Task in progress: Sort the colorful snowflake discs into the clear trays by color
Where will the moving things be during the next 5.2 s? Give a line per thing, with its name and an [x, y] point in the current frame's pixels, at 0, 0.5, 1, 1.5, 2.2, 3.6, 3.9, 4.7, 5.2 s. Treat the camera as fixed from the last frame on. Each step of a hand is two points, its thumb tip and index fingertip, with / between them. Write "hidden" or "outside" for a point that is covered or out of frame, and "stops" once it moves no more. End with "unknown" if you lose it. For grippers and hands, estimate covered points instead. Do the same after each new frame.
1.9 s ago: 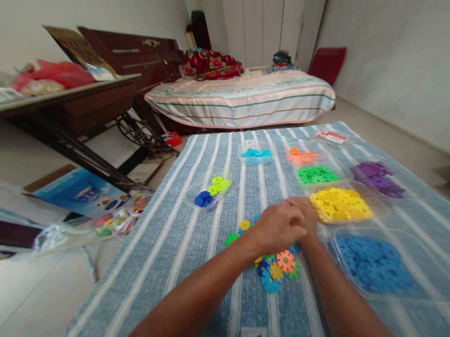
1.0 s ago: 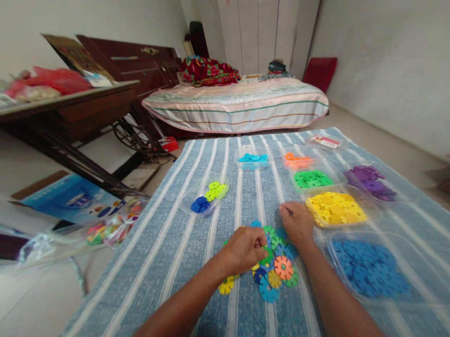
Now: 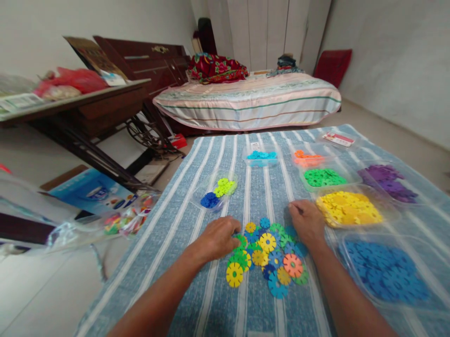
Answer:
green snowflake disc: [238, 260] [238, 260] [238, 260] [241, 260] [247, 264] [247, 264] [247, 267] [255, 246] [303, 186]
large yellow snowflake disc: [234, 274] [234, 274] [234, 274] [234, 274] [234, 274] [242, 274] [240, 286] stops
left hand: [234, 241]/[236, 239] [243, 237]/[239, 235] [296, 179]/[293, 178] [235, 263]/[237, 261] [243, 259]/[247, 251] [244, 257]/[240, 260] [240, 272]/[243, 264] [254, 246]/[251, 239] [299, 187]/[297, 182]

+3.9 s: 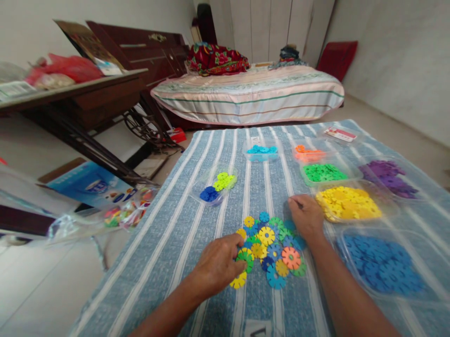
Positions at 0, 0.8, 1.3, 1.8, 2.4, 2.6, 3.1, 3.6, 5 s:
green snowflake disc: [245, 259] [254, 239] [303, 180] hidden hidden hidden hidden hidden hidden
left hand: [238, 264]/[241, 256] [253, 239]/[249, 232] [298, 182]/[297, 177] [280, 203]/[279, 206] [243, 259]/[242, 254] [242, 257]/[241, 254] [251, 249]/[248, 243] [316, 204]/[317, 202] [320, 204]/[320, 197]

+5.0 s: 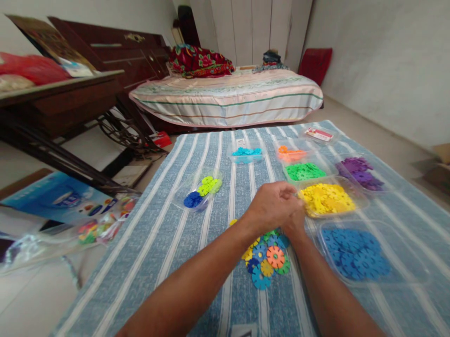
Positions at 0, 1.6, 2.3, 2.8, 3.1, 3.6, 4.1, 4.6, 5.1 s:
large blue snowflake disc: [233, 257] [233, 257] [233, 257] [233, 257] [233, 257] [233, 257] [234, 262] [233, 243] [251, 220]
left hand: [298, 204]/[299, 197] [294, 206]/[293, 204] [228, 267]/[230, 263] [240, 238]/[237, 237] [249, 168]/[246, 168] [240, 219]/[238, 221] [230, 265]/[229, 259] [235, 243]/[234, 240] [248, 218]/[249, 215]

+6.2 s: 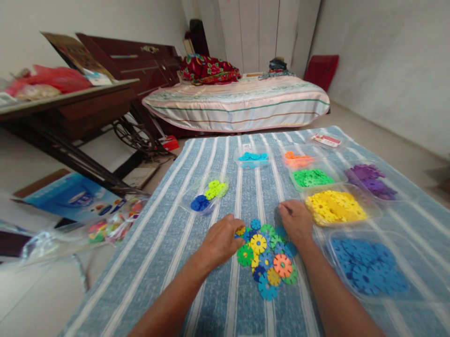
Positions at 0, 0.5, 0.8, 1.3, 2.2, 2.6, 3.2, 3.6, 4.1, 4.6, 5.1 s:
left hand: [239, 241]/[241, 238] [241, 236]/[244, 233] [241, 222]/[240, 232] [291, 200]/[292, 196] [253, 234]/[247, 233] [288, 229]/[286, 229] [257, 248]/[257, 241] [259, 235]/[256, 234] [254, 247]/[255, 244] [301, 211]/[302, 208] [239, 264]/[240, 260]

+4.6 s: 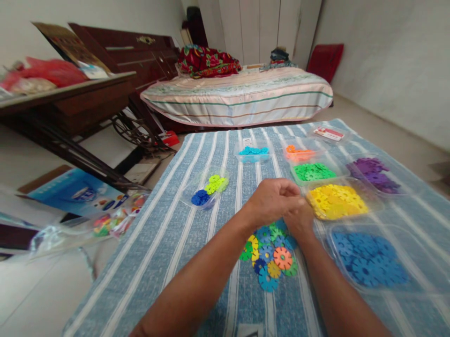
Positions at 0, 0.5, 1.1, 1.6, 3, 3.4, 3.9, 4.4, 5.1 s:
green snowflake disc: [245, 250] [246, 250] [279, 197] hidden hidden hidden hidden hidden hidden
small dark blue snowflake disc: hidden [251, 228] [251, 228] hidden [206, 199] hidden hidden hidden hidden
green snowflake disc: hidden [248, 228] [248, 228] [248, 228] [248, 228] [249, 227] [267, 203] hidden hidden
left hand: [301, 204]/[302, 201] [240, 257]/[240, 252] [278, 195]/[273, 193] [250, 221]/[250, 221] [206, 195]/[207, 198] [247, 233]/[247, 228] [268, 204]/[264, 200] [257, 213]/[257, 211] [253, 220]/[251, 218]

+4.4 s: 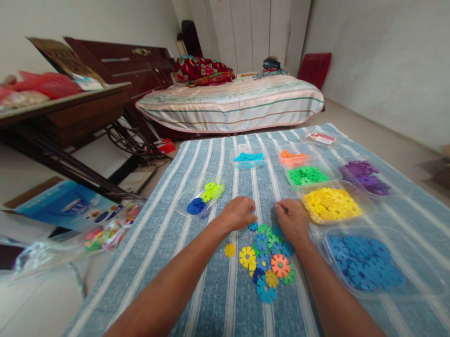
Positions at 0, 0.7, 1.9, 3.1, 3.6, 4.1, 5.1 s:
small yellow snowflake disc: [230, 250] [230, 250] [230, 250] hidden hidden hidden [244, 243]
left hand: [254, 220]/[254, 218] [250, 227]/[248, 226] [248, 226]/[248, 221] [237, 249]/[237, 248] [244, 254]/[238, 252] [299, 202]/[296, 195] [244, 245]/[241, 247]

